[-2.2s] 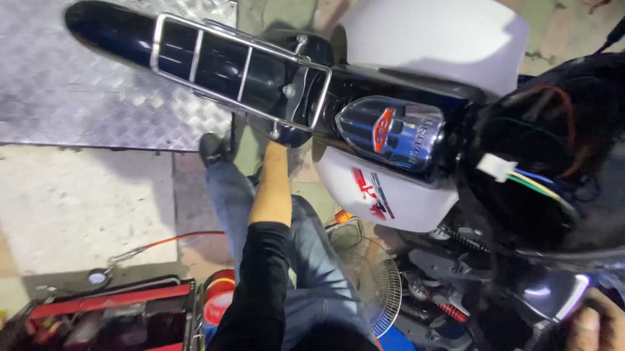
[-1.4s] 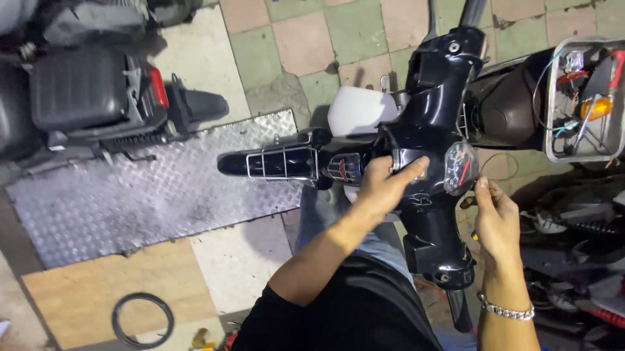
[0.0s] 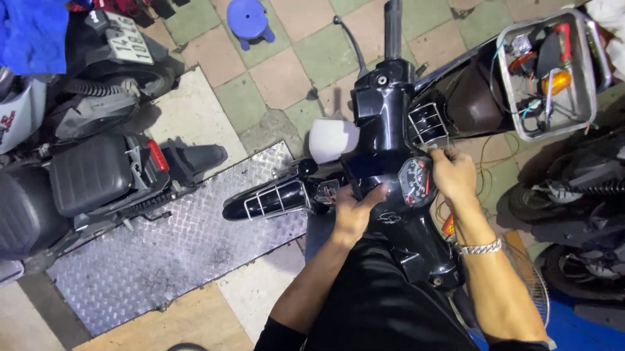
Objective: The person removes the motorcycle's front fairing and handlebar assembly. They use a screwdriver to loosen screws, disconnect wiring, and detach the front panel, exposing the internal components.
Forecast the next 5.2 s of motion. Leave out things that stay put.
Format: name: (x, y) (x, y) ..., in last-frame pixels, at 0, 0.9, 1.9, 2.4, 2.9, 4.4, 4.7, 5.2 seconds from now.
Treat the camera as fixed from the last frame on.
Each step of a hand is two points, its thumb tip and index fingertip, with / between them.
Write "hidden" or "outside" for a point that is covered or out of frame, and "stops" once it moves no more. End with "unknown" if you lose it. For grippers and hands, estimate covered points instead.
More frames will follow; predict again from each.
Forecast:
yellow-handled screwdriver: hidden hidden hidden (472, 182) (477, 182) hidden (446, 143) (419, 208)
left hand: (393, 179)/(385, 190) (398, 59)/(377, 60) (389, 52)/(363, 73) (401, 79)/(389, 63) (400, 89)/(383, 51) (379, 177)/(377, 191) (369, 194)/(363, 200) (348, 239)/(356, 235)
right hand: (431, 147)/(431, 158) (435, 148)/(429, 163) (426, 146)/(424, 157) (427, 146)/(425, 152) (433, 145)/(438, 159) (431, 144)/(432, 155) (436, 142)/(447, 158) (392, 249)/(408, 243)

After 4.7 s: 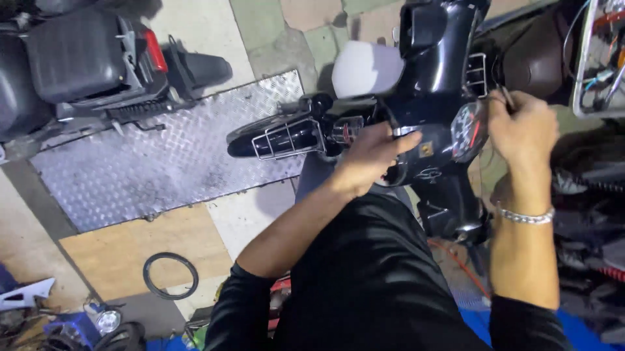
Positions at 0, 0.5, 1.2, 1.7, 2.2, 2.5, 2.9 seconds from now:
black motorcycle handlebar assembly with speedometer: (441, 132) (427, 131) (430, 152) (424, 154) (436, 157) (434, 151) (437, 157)
yellow-handled screwdriver: (509, 100) (457, 167) (384, 258) (386, 269) hidden hidden hidden
left hand: (418, 137)/(407, 144) (367, 185)/(375, 183) (376, 170)/(381, 170) (382, 175)/(387, 165) (395, 178)/(393, 169) (392, 177)/(392, 168) (351, 156)/(350, 142)
right hand: (499, 97)/(503, 118) (418, 203)/(438, 200) (403, 206)/(417, 208) (415, 197)/(438, 201) (416, 202)/(440, 196) (412, 197)/(436, 191) (422, 195)/(440, 202)

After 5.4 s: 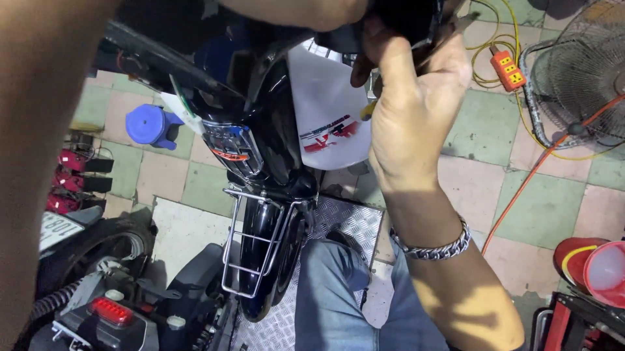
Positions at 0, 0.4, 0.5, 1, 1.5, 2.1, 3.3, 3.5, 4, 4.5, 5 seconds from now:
black motorcycle handlebar assembly with speedometer: (225, 44) (213, 43) (209, 44) outside outside outside outside outside outside outside outside
yellow-handled screwdriver: (415, 68) (420, 71) (430, 67) hidden hidden hidden outside outside outside outside outside
right hand: (384, 35)/(389, 31) (371, 48)/(389, 45) (375, 58)/(394, 47) (585, 23)/(552, 31) outside outside outside outside outside outside outside

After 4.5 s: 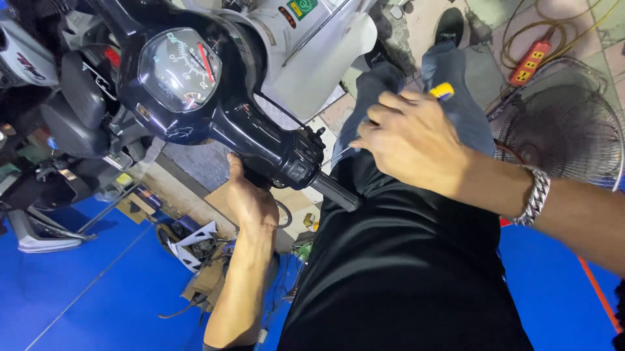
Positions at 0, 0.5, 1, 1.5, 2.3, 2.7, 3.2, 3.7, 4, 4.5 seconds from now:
black motorcycle handlebar assembly with speedometer: (181, 81) (178, 78) (180, 82) (187, 82) (167, 95) (142, 94) (120, 97) (105, 99) (128, 94) (151, 66)
yellow-handled screwdriver: (371, 137) (368, 187) (350, 183) (326, 141) (308, 153) (302, 143) (285, 145) (291, 146) (333, 128) (354, 73)
left hand: (226, 142)/(248, 150) (225, 139)/(248, 149) (229, 149)/(251, 149) (231, 158)/(250, 154) (234, 160)/(250, 155) (224, 163)/(241, 157) (216, 163)/(235, 167) (217, 171)/(223, 180) (266, 181)/(226, 165) (299, 133)/(211, 144)
right hand: (354, 141)/(371, 137) (384, 197)/(372, 191) (358, 188)/(358, 197) (327, 145)/(323, 144) (296, 194)/(315, 153) (281, 187)/(306, 151) (254, 185)/(291, 153) (263, 178)/(295, 160) (317, 133)/(321, 139) (354, 81)/(348, 97)

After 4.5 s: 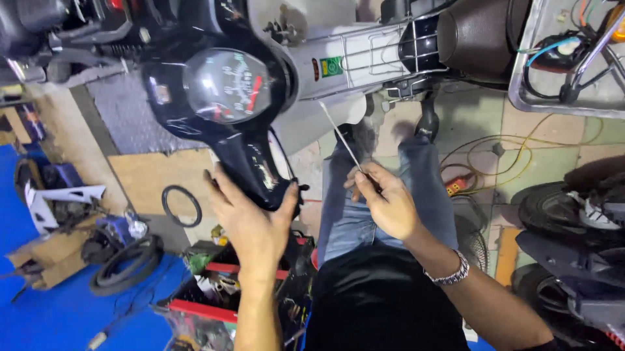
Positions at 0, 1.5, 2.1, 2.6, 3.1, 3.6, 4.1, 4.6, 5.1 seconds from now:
black motorcycle handlebar assembly with speedometer: (215, 90) (216, 92) (212, 90) (216, 90) (250, 164) (250, 164) (250, 164) (244, 135) (238, 134)
yellow-handled screwdriver: (358, 166) (298, 164) (297, 157) (291, 149) (345, 172) (372, 173) (366, 157) (351, 181) (359, 198)
left hand: (296, 192)/(214, 166) (312, 211)/(301, 171) (294, 228)/(299, 177) (298, 226)/(301, 183) (381, 281)/(379, 285) (361, 171)/(341, 186) (265, 208)/(241, 216) (275, 185)/(224, 170) (296, 188)/(227, 179)
right hand: (356, 172)/(344, 180) (297, 184)/(287, 182) (296, 180)/(294, 193) (296, 182)/(296, 194) (332, 175)/(325, 171) (364, 182)/(360, 190) (372, 167)/(365, 178) (366, 187)/(355, 176) (373, 204)/(358, 194)

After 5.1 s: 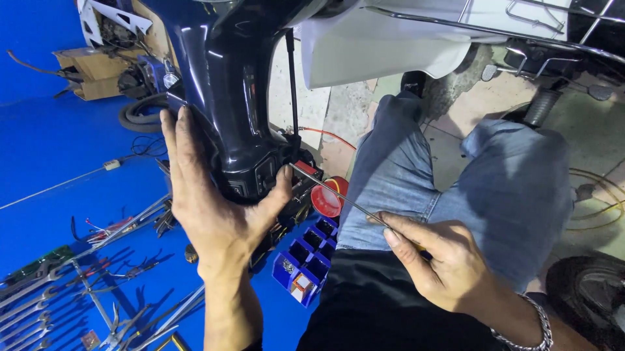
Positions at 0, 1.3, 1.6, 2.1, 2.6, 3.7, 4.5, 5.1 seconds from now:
black motorcycle handlebar assembly with speedometer: (223, 44) (216, 14) (217, 11) outside outside outside stops
yellow-handled screwdriver: (376, 219) (372, 221) (373, 224) (388, 224) (299, 195) (129, 218) (88, 190) (135, 146)
left hand: (290, 172)/(181, 116) (280, 170)/(187, 118) (279, 173)/(188, 118) (176, 186)/(170, 150) (169, 95)/(191, 111) (91, 113)/(115, 81) (73, 206)/(85, 189) (123, 150)/(129, 148)
right hand: (390, 240)/(378, 213) (383, 240)/(367, 215) (391, 251)/(373, 226) (371, 229)/(359, 223) (275, 196)/(275, 191) (116, 220)/(126, 200) (124, 166)/(126, 173) (148, 200)/(162, 184)

